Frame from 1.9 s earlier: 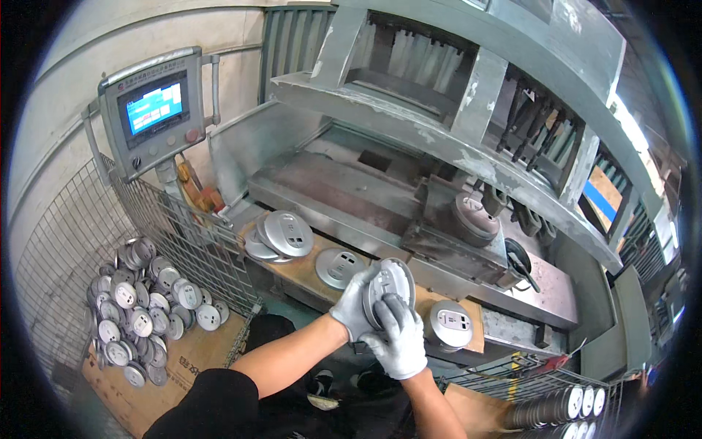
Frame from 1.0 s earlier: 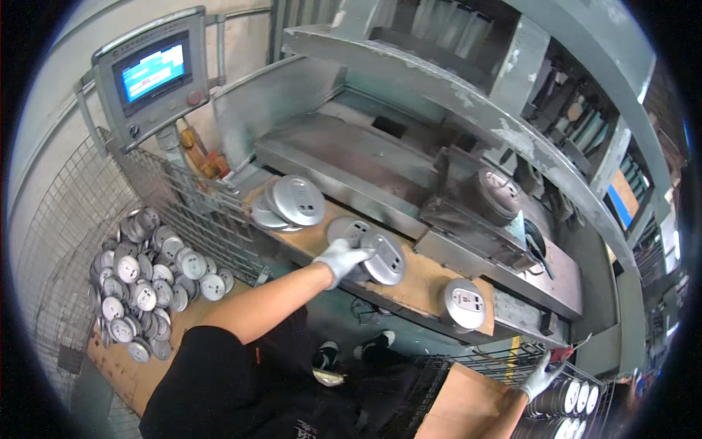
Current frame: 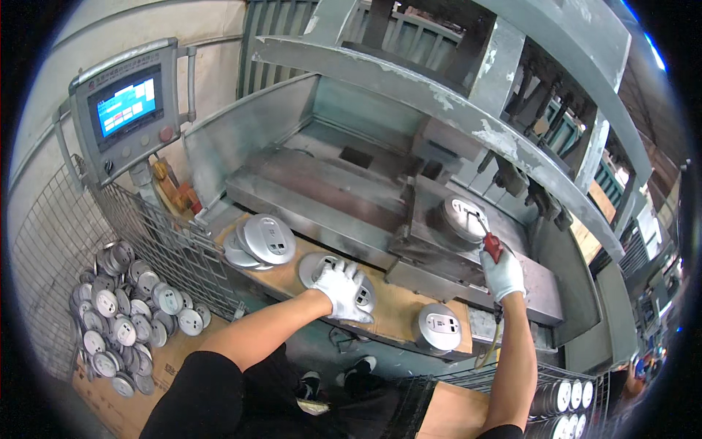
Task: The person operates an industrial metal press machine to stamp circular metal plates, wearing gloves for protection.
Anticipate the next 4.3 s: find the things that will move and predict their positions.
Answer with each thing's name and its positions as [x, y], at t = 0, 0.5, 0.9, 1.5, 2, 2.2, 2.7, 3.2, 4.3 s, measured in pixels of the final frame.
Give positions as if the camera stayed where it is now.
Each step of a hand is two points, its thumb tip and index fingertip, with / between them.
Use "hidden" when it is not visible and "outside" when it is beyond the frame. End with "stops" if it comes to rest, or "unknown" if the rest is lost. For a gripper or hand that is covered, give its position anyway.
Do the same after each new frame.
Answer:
round silver metal plate: [352, 294] [352, 294] [352, 294] [352, 294] [352, 294] [352, 294] [458, 221] [465, 214] [467, 216]
round silver metal plate: [466, 218] [466, 218] [466, 218] [465, 212] [440, 316] [438, 316] [442, 323] stops
red air blow gun: [491, 245] [561, 355] [545, 358] stops
dark-handled brush: [512, 272] [512, 272] [512, 272] [512, 272] [512, 272] [512, 272] [512, 272] [512, 272] [506, 237]
left hand: [368, 318]/[358, 270] [364, 318]/[357, 274] [366, 321]/[362, 277] [366, 324]/[362, 282] [364, 321]/[360, 276] [360, 321]/[357, 273] [462, 249]/[443, 209] [476, 233]/[455, 199] [346, 288]/[329, 256]
right hand: [483, 253]/[493, 253] [546, 345]/[555, 344] [504, 278]/[523, 260] [450, 225]/[468, 203] [422, 334]/[449, 300] [415, 333]/[442, 300] [505, 331]/[508, 331] [505, 331]/[508, 331] [515, 254]/[521, 247]

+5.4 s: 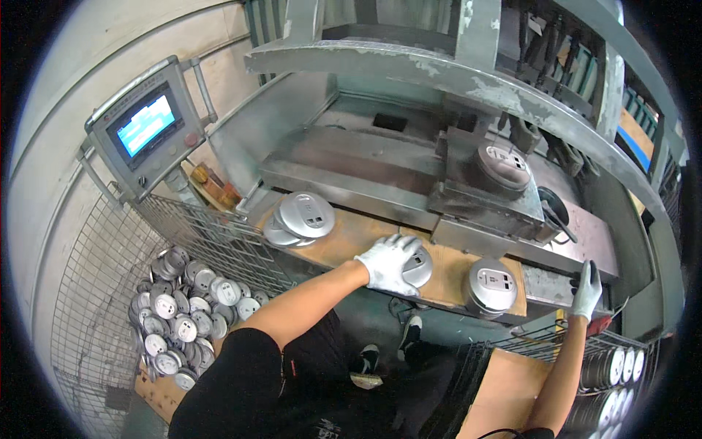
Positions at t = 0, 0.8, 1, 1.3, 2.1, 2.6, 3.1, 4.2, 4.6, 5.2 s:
round silver metal plate: [506, 166] [506, 166] [506, 166] [506, 166] [506, 166] [506, 166] [506, 166] [491, 281] stops
round silver metal plate: [408, 264] [393, 260] [394, 258] [394, 258] [394, 258] [394, 258] [394, 258] [394, 258] [431, 223] [505, 165]
red air blow gun: [599, 325] [598, 320] [616, 315] [545, 217] [534, 191] [612, 296] [599, 325] stops
left hand: [411, 292]/[416, 239] [407, 285]/[407, 243] [423, 277]/[405, 233] [417, 276]/[395, 231] [418, 277]/[397, 234] [416, 283]/[401, 238] [417, 285]/[405, 241] [412, 285]/[404, 242] [438, 258]/[434, 202] [523, 181]/[492, 148]
right hand: [587, 261]/[586, 259] [591, 320]/[596, 322] [607, 310]/[617, 307] [542, 233]/[547, 220] [530, 202]/[542, 203] [600, 292]/[614, 281] [554, 228]/[575, 204] [472, 298]/[497, 260] [555, 292]/[567, 281] [566, 299]/[565, 300]

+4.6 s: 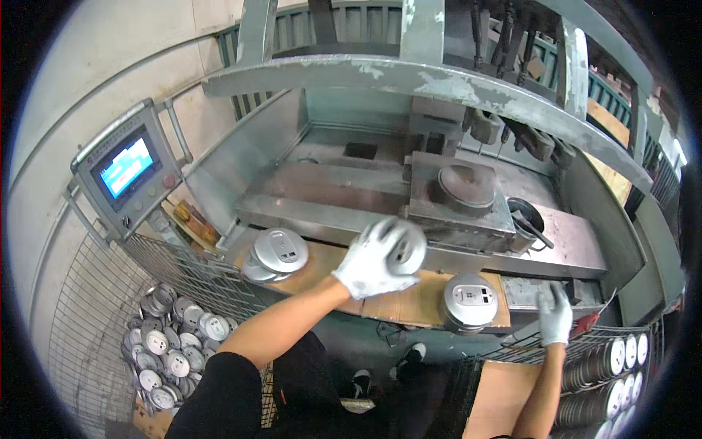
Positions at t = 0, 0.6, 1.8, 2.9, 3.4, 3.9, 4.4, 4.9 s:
round silver metal plate: [399, 247] [472, 181] [466, 181] stops
round silver metal plate: [281, 250] [281, 250] [287, 249] [294, 272] [363, 284] [369, 284] stops
red air blow gun: [586, 323] [586, 323] [586, 323] [586, 323] [604, 308] [504, 216] [571, 260] [580, 293]
left hand: [412, 280]/[403, 226] [493, 193]/[460, 165] [305, 247]/[287, 230] [307, 244]/[308, 223] [351, 261]/[349, 253] [397, 306]/[380, 265] [386, 307]/[365, 264] [390, 308]/[372, 266]
right hand: [539, 297]/[551, 285] [553, 301]/[552, 302] [562, 292]/[566, 290] [582, 309]/[597, 300] [589, 300]/[596, 301] [504, 227]/[516, 221] [556, 266]/[566, 259] [579, 288]/[603, 276]

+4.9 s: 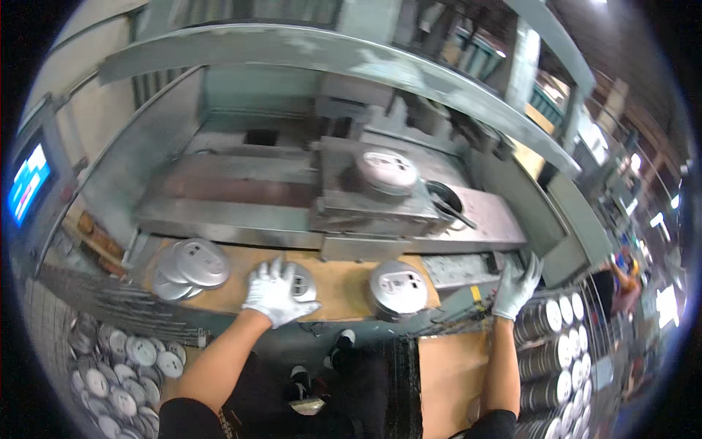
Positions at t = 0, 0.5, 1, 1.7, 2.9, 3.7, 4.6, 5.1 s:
round silver metal plate: [388, 169] [385, 167] [403, 259] [397, 279] [385, 270] stops
round silver metal plate: [292, 284] [292, 284] [292, 284] [292, 284] [328, 242] [390, 166] stops
stack of silver metal plates: [396, 296] [396, 296] [396, 296] [393, 292] [378, 281] stops
red air blow gun: [510, 267] [520, 293] stops
left hand: [315, 306]/[287, 264] [320, 306]/[292, 267] [317, 304]/[293, 263] [387, 260]/[372, 262] [341, 277]/[329, 214] [407, 188]/[382, 157] [235, 291]/[222, 247] [236, 281]/[217, 241]
right hand: [506, 264]/[530, 251] [366, 176]/[379, 157] [394, 286]/[413, 237] [414, 262]/[405, 263] [476, 273]/[478, 273] [481, 275]/[481, 274] [486, 269]/[489, 271] [482, 268]/[486, 269]

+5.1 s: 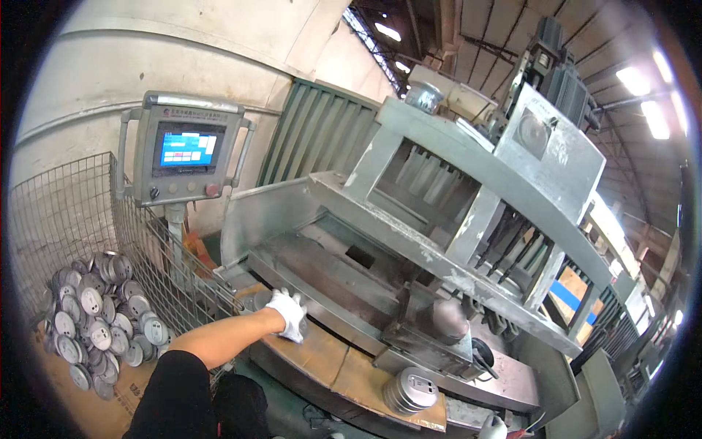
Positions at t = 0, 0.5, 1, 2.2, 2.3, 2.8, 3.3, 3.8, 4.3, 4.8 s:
round silver metal plate: [451, 318] [451, 318] [451, 318] [451, 318] [451, 318] [451, 318] [446, 313] [447, 335] [418, 382] [423, 383]
round silver metal plate: [288, 316] [346, 368] [346, 369] [346, 369] [346, 369] [346, 369] [346, 369] [346, 369] [346, 369] [367, 377]
red air blow gun: [518, 434] [518, 434] [509, 437] [472, 342] [477, 353] outside [513, 435] stops
left hand: [302, 343]/[302, 310] [342, 390]/[347, 356] [349, 389]/[344, 353] [356, 390]/[349, 354] [356, 389]/[349, 354] [357, 392]/[349, 355] [358, 394]/[350, 358] [358, 392]/[350, 358] [357, 394]/[350, 355] [357, 405]/[367, 357]
right hand: [490, 415]/[493, 419] [488, 419]/[493, 416] [492, 437]/[503, 436] [462, 351]/[473, 348] [471, 362]/[479, 352] [512, 435]/[528, 436] [434, 325]/[463, 309] [435, 353]/[459, 327] [398, 391]/[428, 366] [440, 396]/[448, 384]

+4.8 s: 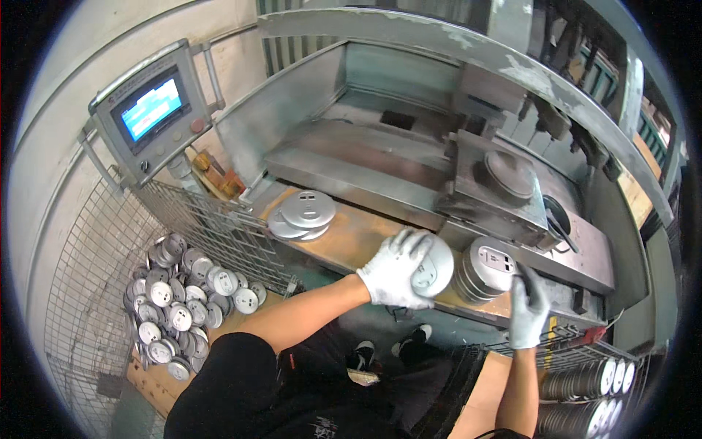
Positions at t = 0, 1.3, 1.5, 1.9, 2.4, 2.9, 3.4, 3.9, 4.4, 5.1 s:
round silver metal plate: [426, 264] [505, 174] [509, 167] [510, 164] [504, 173] stops
dark-handled brush: [562, 232] [562, 232] [562, 232] [562, 232] [562, 232] [562, 232] [553, 227] [574, 253] [552, 172] [554, 228]
left hand: [421, 300]/[422, 238] [515, 207]/[495, 160] [518, 192]/[499, 150] [519, 191]/[496, 149] [493, 191]/[469, 144] [381, 254]/[375, 243] [384, 255]/[378, 250] [387, 256]/[381, 250] [392, 260]/[385, 252] [370, 254]/[370, 236]
right hand: [514, 279]/[521, 262] [558, 290]/[564, 283] [555, 300]/[556, 300] [558, 298]/[559, 298] [553, 296]/[552, 299] [555, 277]/[577, 263] [549, 241]/[556, 232] [573, 268]/[575, 264] [556, 189]/[560, 183] [569, 232]/[562, 237]

